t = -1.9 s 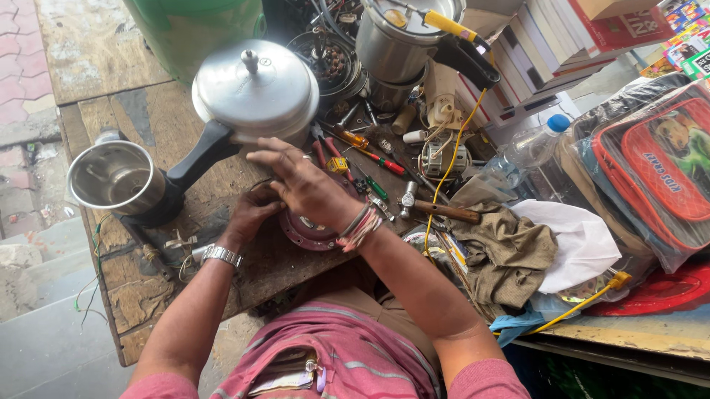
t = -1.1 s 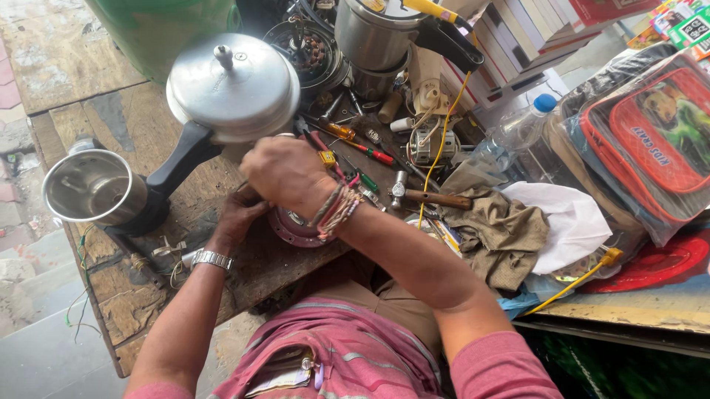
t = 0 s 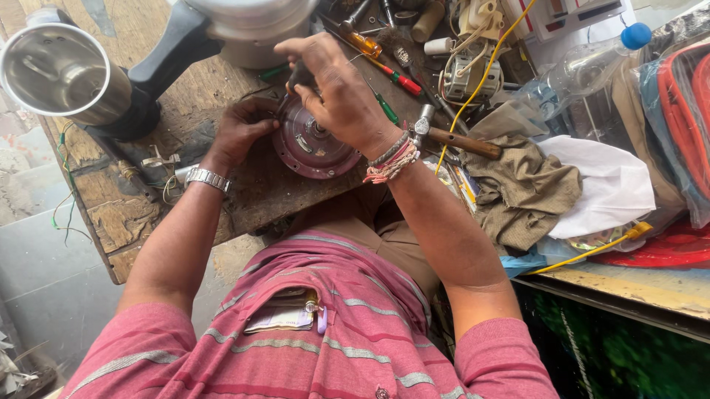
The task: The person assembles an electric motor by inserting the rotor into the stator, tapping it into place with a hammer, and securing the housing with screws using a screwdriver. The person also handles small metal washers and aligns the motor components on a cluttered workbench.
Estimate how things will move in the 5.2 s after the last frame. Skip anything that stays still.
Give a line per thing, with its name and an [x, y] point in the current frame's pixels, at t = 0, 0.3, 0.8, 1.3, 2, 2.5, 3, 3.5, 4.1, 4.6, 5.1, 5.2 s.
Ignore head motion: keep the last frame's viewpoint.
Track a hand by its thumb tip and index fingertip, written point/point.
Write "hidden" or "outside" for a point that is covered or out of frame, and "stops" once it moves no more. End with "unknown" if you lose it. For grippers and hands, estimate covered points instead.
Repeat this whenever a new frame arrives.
black-handled screwdriver: [295, 82] [292, 79] [287, 74] [282, 69] [281, 78] hidden hidden hidden [264, 84] hidden hidden hidden
right hand: [296, 88]/[282, 43] [258, 99]/[218, 62] [261, 101]/[218, 59] [280, 79]/[255, 31] [277, 91]/[257, 47] [271, 98]/[238, 59] [245, 101]/[213, 54] [252, 93]/[215, 53] [247, 97]/[217, 43] [245, 99]/[212, 49] [246, 99]/[222, 46] [252, 104]/[234, 44]

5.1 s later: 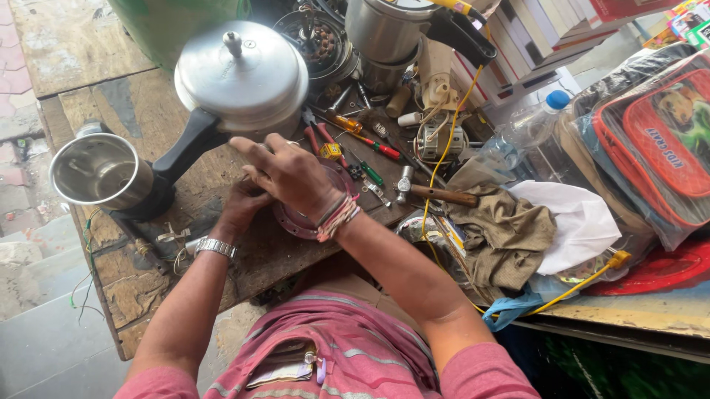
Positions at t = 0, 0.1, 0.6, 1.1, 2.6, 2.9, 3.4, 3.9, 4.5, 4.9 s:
black-handled screwdriver: hidden hidden hidden hidden [410, 150] [400, 161] [377, 158] [359, 157] [352, 144] [357, 136]
left hand: [276, 195]/[276, 186] [275, 196]/[275, 185] [275, 197]/[274, 186] [276, 198]/[274, 186] [311, 205]/[307, 155] [327, 202]/[315, 149] [331, 207]/[291, 169] [332, 206]/[292, 168] [332, 213]/[295, 166] [336, 239]/[303, 175]
right hand: [248, 174]/[228, 137] [253, 178]/[238, 134] [245, 174]/[217, 142] [253, 175]/[221, 150] [399, 150]/[430, 120] [392, 164]/[415, 131] [371, 160]/[381, 129] [346, 157]/[358, 124] [343, 148]/[341, 108] [341, 139]/[346, 92]

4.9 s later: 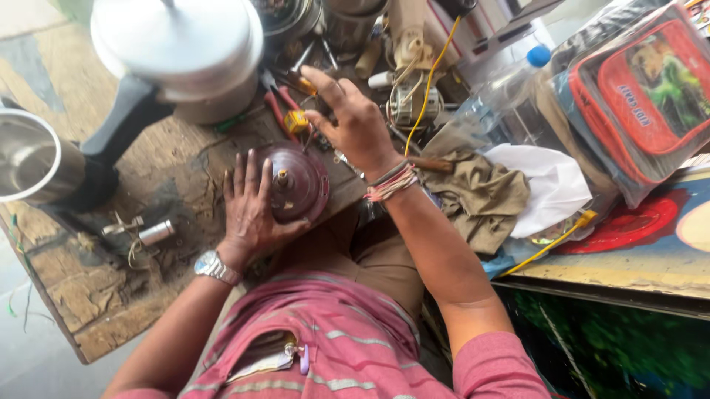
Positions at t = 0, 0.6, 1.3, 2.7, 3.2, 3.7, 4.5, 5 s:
black-handled screwdriver: [322, 113] [293, 105] [289, 97] [288, 107] [339, 124] [361, 149] [332, 144] [338, 130]
left hand: [308, 223]/[266, 157] [311, 214]/[260, 155] [309, 215]/[255, 153] [296, 235]/[261, 154] [311, 220]/[245, 167] [291, 222]/[237, 165] [294, 218]/[244, 155] [294, 217]/[244, 153]
right hand: [303, 116]/[304, 62] [284, 120]/[274, 72] [279, 114]/[268, 72] [294, 109]/[268, 80] [334, 132]/[356, 98] [358, 151]/[371, 115] [331, 152]/[319, 117] [319, 134]/[328, 89]

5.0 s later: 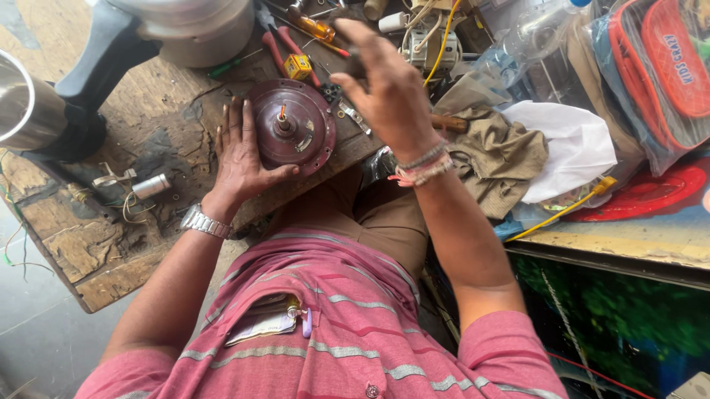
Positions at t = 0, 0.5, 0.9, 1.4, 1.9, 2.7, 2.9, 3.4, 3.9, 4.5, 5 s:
black-handled screwdriver: [352, 73] [360, 148] hidden hidden hidden hidden hidden [350, 138] [389, 105] [375, 110] [352, 97]
right hand: [329, 78]/[344, 20] [362, 170]/[373, 157] [337, 120]/[338, 105] [332, 119]/[329, 111] [330, 119]/[331, 108] [329, 117]/[332, 107] [331, 119]/[332, 109] [353, 161]/[360, 135] [389, 109]/[406, 79] [376, 117]/[388, 80] [351, 104]/[335, 64]

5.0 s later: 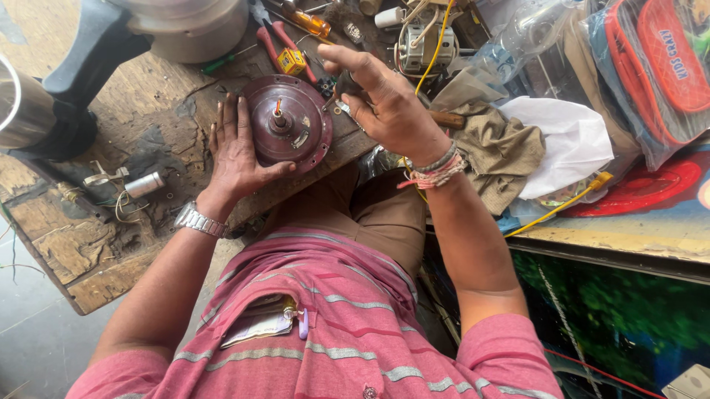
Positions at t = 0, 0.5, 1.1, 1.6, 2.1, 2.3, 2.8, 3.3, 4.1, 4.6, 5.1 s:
black-handled screwdriver: [345, 89] [359, 112] [336, 85] [337, 71] [343, 84] [337, 79] [340, 80] [341, 78] [344, 74] [336, 73] [331, 79]
right hand: [344, 97]/[327, 55] [358, 124]/[343, 117] [327, 93]/[318, 48] [327, 88]/[320, 29] [331, 88]/[338, 29] [328, 97]/[323, 43] [318, 88]/[311, 30] [316, 80]/[321, 19] [337, 82]/[332, 36] [339, 85]/[322, 53] [331, 91]/[311, 53]

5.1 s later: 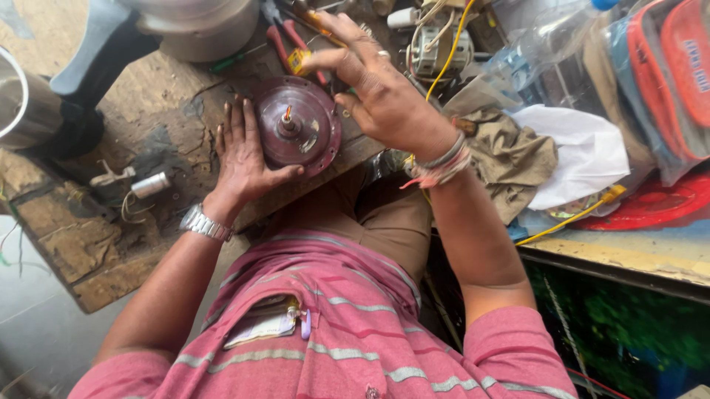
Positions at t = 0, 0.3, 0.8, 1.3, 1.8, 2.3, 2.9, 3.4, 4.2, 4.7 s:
round maroon motor housing: [292, 126] [293, 126] [294, 124] [295, 125] [295, 128] [294, 130] [295, 129] [299, 127] [299, 134] [302, 137]
black-handled screwdriver: [339, 86] [345, 85] [343, 73] [371, 73] [347, 90] [339, 94] [338, 92] [378, 105] [357, 118] [364, 101]
left hand: [301, 174]/[242, 100] [303, 172]/[241, 100] [305, 172]/[243, 99] [303, 172]/[255, 95] [306, 178]/[257, 98] [305, 178]/[257, 101] [307, 173]/[261, 101] [299, 169]/[252, 119] [307, 180]/[266, 101] [311, 180]/[266, 106]
right hand: [339, 97]/[318, 60] [344, 79]/[335, 26] [351, 87]/[323, 42] [355, 84]/[353, 61] [359, 28]/[357, 53] [329, 71]/[334, 86] [374, 37]/[355, 51] [428, 56]/[412, 69] [383, 100]/[371, 110] [357, 75]/[351, 89]

